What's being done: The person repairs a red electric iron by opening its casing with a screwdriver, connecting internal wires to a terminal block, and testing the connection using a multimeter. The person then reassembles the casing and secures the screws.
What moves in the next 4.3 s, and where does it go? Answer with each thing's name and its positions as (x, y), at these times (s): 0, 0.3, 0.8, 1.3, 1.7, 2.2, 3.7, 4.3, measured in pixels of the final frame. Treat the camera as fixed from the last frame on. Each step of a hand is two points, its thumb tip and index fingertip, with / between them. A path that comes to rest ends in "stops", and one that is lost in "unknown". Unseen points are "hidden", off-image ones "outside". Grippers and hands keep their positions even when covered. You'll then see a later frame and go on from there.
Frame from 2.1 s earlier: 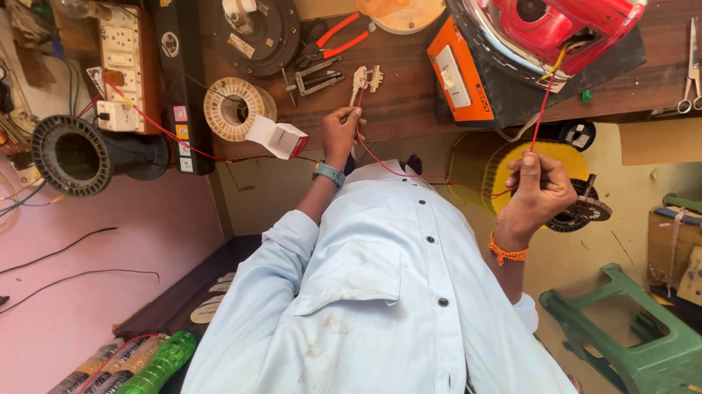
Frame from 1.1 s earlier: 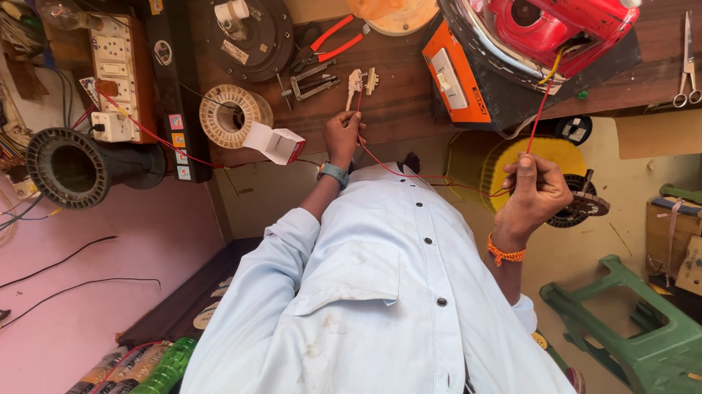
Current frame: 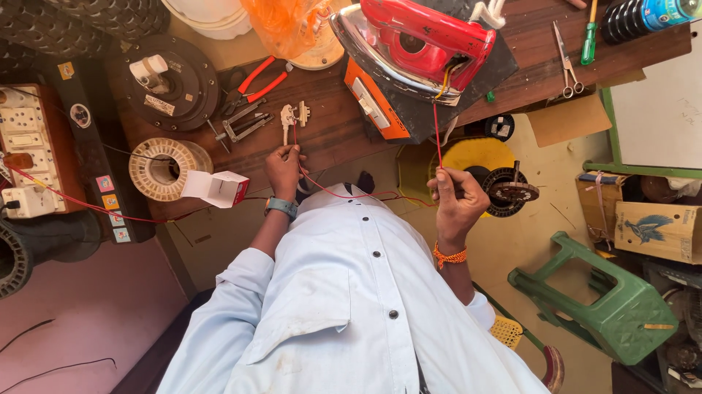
red electric iron: (422, 46) (422, 46) (422, 46) (422, 46) (422, 46) (422, 46) (422, 46) (412, 32)
red test lead wire: (439, 148) (440, 145) (460, 142) (447, 137) (452, 135) (516, 151) (505, 202) (562, 229)
red test lead wire: (295, 140) (298, 140) (300, 142) (297, 139) (296, 137) (308, 139) (484, 181) (545, 214)
left hand: (296, 143)/(300, 146) (300, 141)/(303, 143) (300, 142)/(303, 145) (298, 143)/(302, 146) (298, 141)/(301, 142) (308, 144)/(313, 145) (389, 79)/(402, 42) (431, 33)/outside
right hand: (441, 170)/(438, 171) (442, 166)/(440, 168) (461, 168)/(459, 168) (446, 161)/(445, 161) (449, 158)/(446, 161) (504, 176)/(495, 177) (484, 206)/(470, 196) (539, 234)/(528, 219)

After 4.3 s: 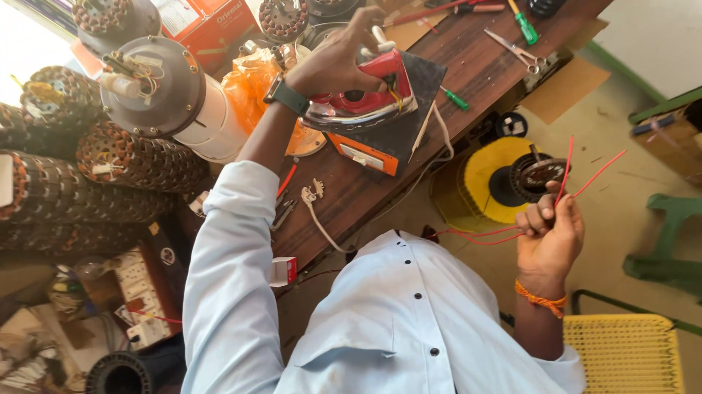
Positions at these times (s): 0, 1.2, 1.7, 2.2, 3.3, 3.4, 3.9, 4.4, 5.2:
red electric iron: (364, 93) (368, 92) (368, 92) (368, 92) (368, 92) (368, 92) (368, 92) (368, 90) (381, 108)
red test lead wire: (592, 181) (570, 190) (519, 153) (514, 167) (482, 168) (476, 169) (494, 146) (555, 100) (557, 4)
red test lead wire: (566, 175) (545, 188) (496, 158) (493, 174) (455, 184) (449, 189) (469, 162) (534, 103) outside
left hand: (378, 87)/(382, 14) (346, 152)/(348, 144) (390, 198)/(388, 193) (374, 156)/(373, 151) (464, 203)/(466, 187) (464, 201)/(470, 192) (368, 143)/(366, 127) (360, 100)/(343, 98) (369, 118)/(363, 111)
right hand: (573, 196)/(553, 187) (553, 207)/(532, 203) (511, 173)/(491, 177) (508, 185)/(489, 191) (483, 199)/(461, 209) (481, 202)/(459, 210) (497, 180)/(474, 192) (550, 128)/(530, 134) (551, 34)/(532, 37)

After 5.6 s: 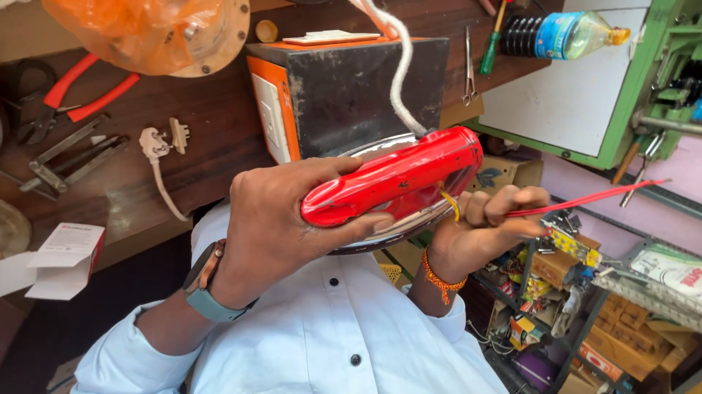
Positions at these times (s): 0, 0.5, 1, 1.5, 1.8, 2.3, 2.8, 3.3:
red electric iron: (389, 186) (386, 188) (380, 186) (378, 184) (400, 189) (379, 179) (362, 181) (351, 159)
red test lead wire: (576, 202) (514, 223) (520, 228) (516, 219) (533, 232) (526, 221) (497, 215) (534, 236)
red test lead wire: (570, 205) (511, 219) (517, 224) (513, 216) (529, 230) (523, 218) (496, 210) (530, 234)
left hand: (381, 221)/(354, 163) (378, 217)/(352, 162) (372, 207)/(352, 157) (370, 204)/(351, 156) (392, 216)/(367, 174) (368, 195)/(356, 152) (345, 205)/(333, 159) (323, 188)/(307, 152)
right hand: (542, 236)/(516, 198) (450, 206)/(457, 195) (459, 211)/(459, 199) (456, 207)/(457, 199) (472, 217)/(466, 213) (461, 203)/(461, 202) (440, 203)/(438, 205) (478, 206)/(469, 205)

